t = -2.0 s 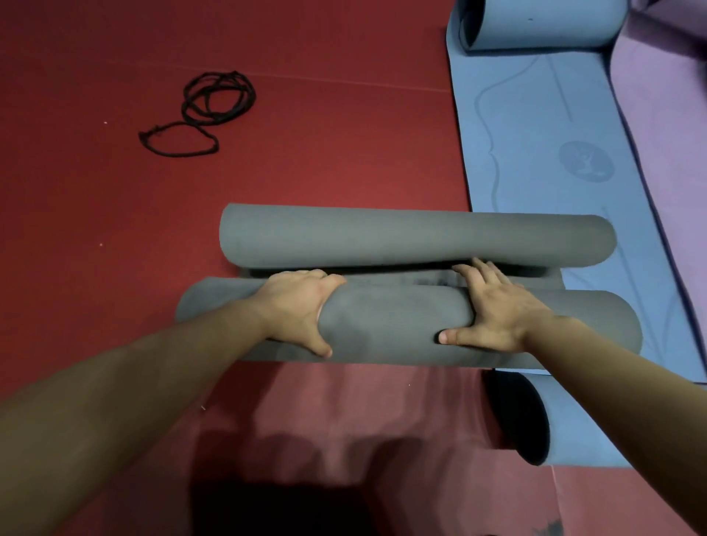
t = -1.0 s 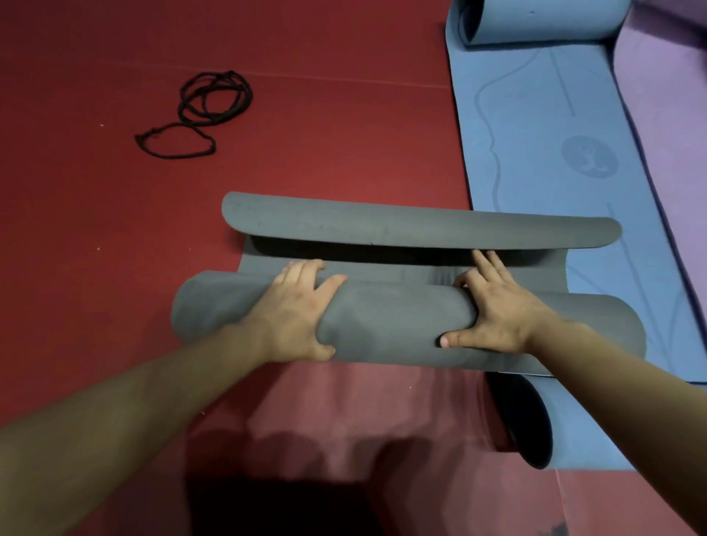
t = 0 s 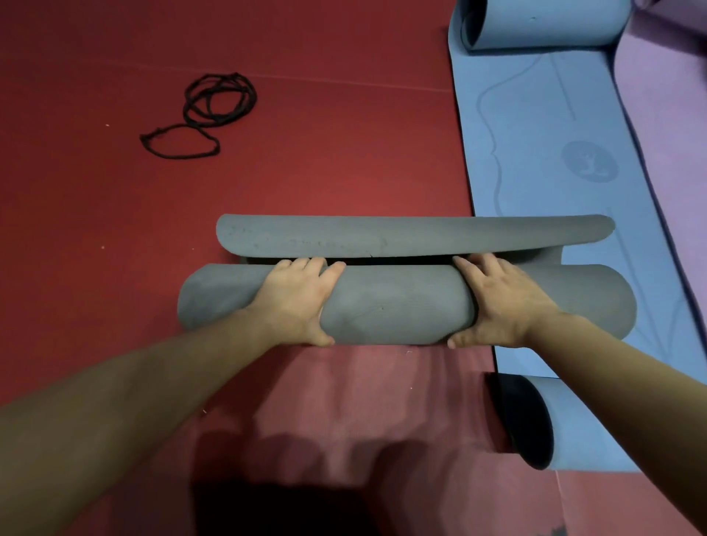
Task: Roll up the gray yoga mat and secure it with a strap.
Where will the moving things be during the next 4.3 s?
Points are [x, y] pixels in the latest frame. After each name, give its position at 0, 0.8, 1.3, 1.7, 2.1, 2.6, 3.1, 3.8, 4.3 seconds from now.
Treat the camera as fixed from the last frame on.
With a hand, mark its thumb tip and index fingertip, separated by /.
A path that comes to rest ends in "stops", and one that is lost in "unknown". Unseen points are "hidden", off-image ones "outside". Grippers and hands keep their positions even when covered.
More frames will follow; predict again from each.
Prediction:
gray yoga mat: [407, 294] [404, 292] [406, 304] [405, 291] [402, 297] [400, 294] [406, 306] [415, 289] [381, 266]
left hand: [335, 343]/[339, 264] [324, 340]/[331, 261] [326, 337]/[341, 266] [307, 351]/[320, 268] [324, 338]/[333, 266] [314, 357]/[327, 268] [313, 339]/[337, 257] [326, 314]/[325, 246] [221, 197]/[220, 185]
right hand: [444, 346]/[453, 258] [440, 331]/[454, 260] [446, 314]/[462, 269] [441, 295]/[469, 256] [451, 334]/[461, 255] [446, 314]/[451, 249] [444, 309]/[456, 271] [357, 333]/[359, 246] [282, 298]/[296, 234]

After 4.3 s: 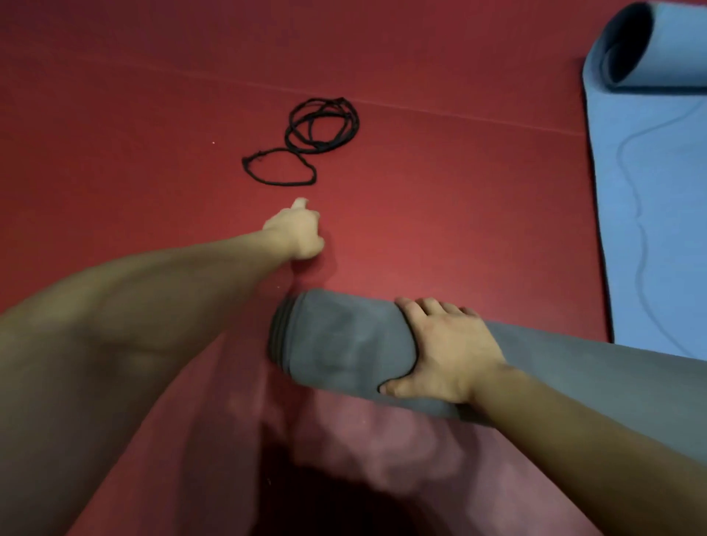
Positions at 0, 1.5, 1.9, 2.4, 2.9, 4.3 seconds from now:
gray yoga mat: [508, 374] [500, 369] [525, 398] hidden hidden hidden
black knotted loop strap: [281, 167] [317, 247] [272, 425] hidden hidden hidden
left hand: [317, 239]/[315, 222] [323, 251]/[332, 244] [288, 342]/[290, 352] unknown
right hand: [382, 389]/[398, 301] [381, 380]/[396, 304] [378, 406]/[401, 316] [469, 289]/outside unknown

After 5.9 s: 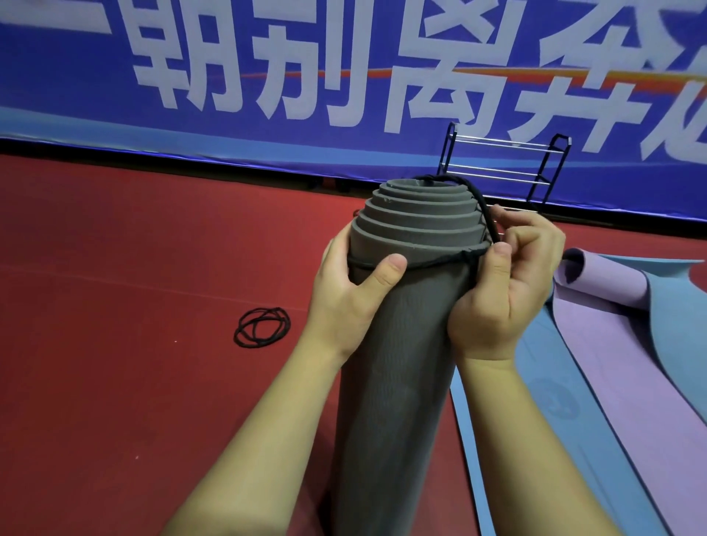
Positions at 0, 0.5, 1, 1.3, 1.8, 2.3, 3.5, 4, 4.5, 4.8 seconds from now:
gray yoga mat: [402, 359] [401, 364] [402, 364] [398, 368] [394, 362] [391, 366] [396, 375] [410, 374] [394, 374] [400, 377]
black knotted loop strap: [433, 262] [430, 272] [419, 281] [412, 283] [406, 283] [398, 285] [408, 287] [423, 305] [411, 292] [407, 328]
left hand: [406, 248]/[374, 219] [421, 262]/[367, 206] [390, 243]/[375, 220] [340, 220]/[360, 218] [336, 234]/[360, 219] [332, 220]/[373, 222] [354, 231]/[376, 213] [379, 237]/[380, 235] [384, 248]/[352, 212] [388, 332]/[372, 269]
right hand: [500, 243]/[493, 245] [491, 225]/[500, 208] [481, 255]/[467, 221] [475, 236]/[457, 244] [467, 248]/[468, 237] [472, 249]/[436, 221] [455, 242]/[436, 251] [458, 245]/[454, 269] [458, 240]/[431, 264] [444, 334]/[429, 300]

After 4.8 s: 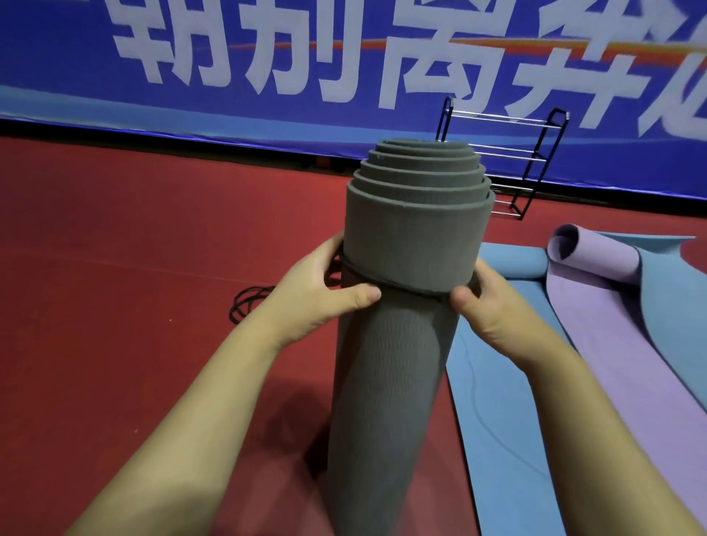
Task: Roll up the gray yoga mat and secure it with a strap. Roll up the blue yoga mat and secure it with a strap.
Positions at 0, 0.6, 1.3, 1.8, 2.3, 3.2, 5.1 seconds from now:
gray yoga mat: [395, 337] [409, 334] [425, 333] [421, 336] [431, 340] [256, 392] [238, 351]
black knotted loop strap: [402, 288] [411, 333] [417, 394] [408, 430] [416, 440] [241, 358] hidden
left hand: [383, 290]/[367, 232] [397, 334]/[362, 260] [390, 364]/[343, 273] [403, 398]/[377, 322] [416, 393]/[378, 310] [250, 380]/[227, 346] [261, 415]/[261, 369]
right hand: [439, 292]/[424, 263] [442, 338]/[437, 269] [470, 346]/[474, 282] [422, 417]/[429, 347] [439, 400]/[448, 329] [256, 362]/[297, 358] outside

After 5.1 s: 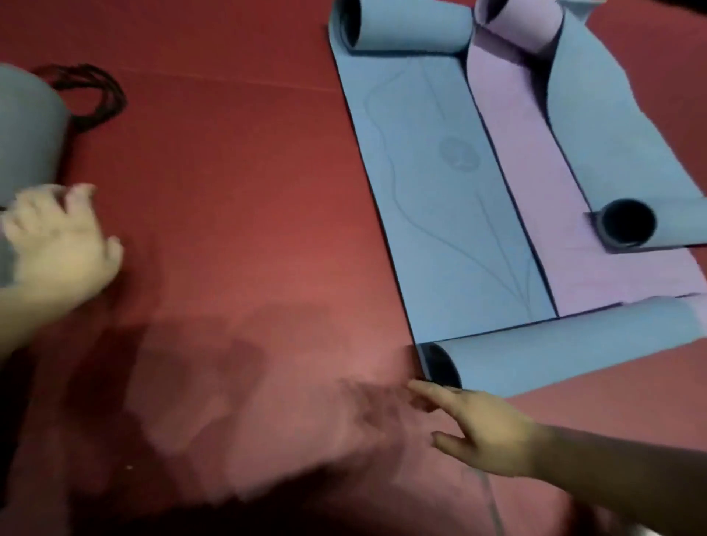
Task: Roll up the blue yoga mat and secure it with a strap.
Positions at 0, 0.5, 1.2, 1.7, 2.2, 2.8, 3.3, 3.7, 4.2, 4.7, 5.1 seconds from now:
blue yoga mat with line pattern: [453, 204] [557, 225] [568, 235] [590, 246] [539, 251] [498, 244] [499, 246] [492, 258] [509, 276] [517, 303] [533, 345]
left hand: [128, 243]/[98, 180] [555, 360]/[519, 297] [533, 384]/[524, 347] [495, 387]/[480, 368] [431, 431]/[410, 387] [340, 349]/[305, 360] [310, 354]/[307, 372] [277, 445]/[277, 461] [509, 476]/[469, 415] [511, 525]/[467, 454] [510, 530]/[458, 502]
right hand: [427, 432]/[399, 380] [595, 365]/[566, 306] [623, 376]/[582, 327] [597, 384]/[596, 338] [568, 431]/[537, 374] [553, 400]/[536, 359] [533, 378]/[523, 346] [523, 391]/[502, 358] [571, 440]/[547, 400] [562, 498]/[532, 438] outside/[527, 475]

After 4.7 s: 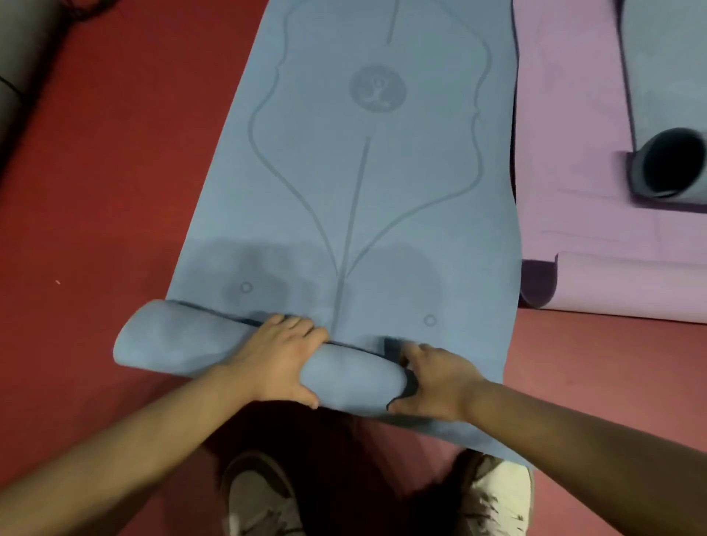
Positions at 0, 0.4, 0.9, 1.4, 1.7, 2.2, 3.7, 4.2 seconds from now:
blue yoga mat with line pattern: [359, 188] [360, 225] [346, 255] [340, 266] [342, 263] [345, 246] [353, 229] [358, 229]
left hand: [319, 411]/[320, 350] [317, 415]/[296, 386] [306, 450]/[288, 414] [276, 443]/[258, 407] [282, 419]/[259, 401] [262, 428]/[258, 392] [281, 396]/[289, 366] [284, 376]/[281, 344]
right hand: [385, 408]/[399, 358] [379, 451]/[382, 390] [367, 477]/[386, 429] [363, 469]/[383, 441] [367, 434]/[377, 417] [372, 412]/[389, 410] [397, 420]/[406, 391] [409, 393]/[415, 366]

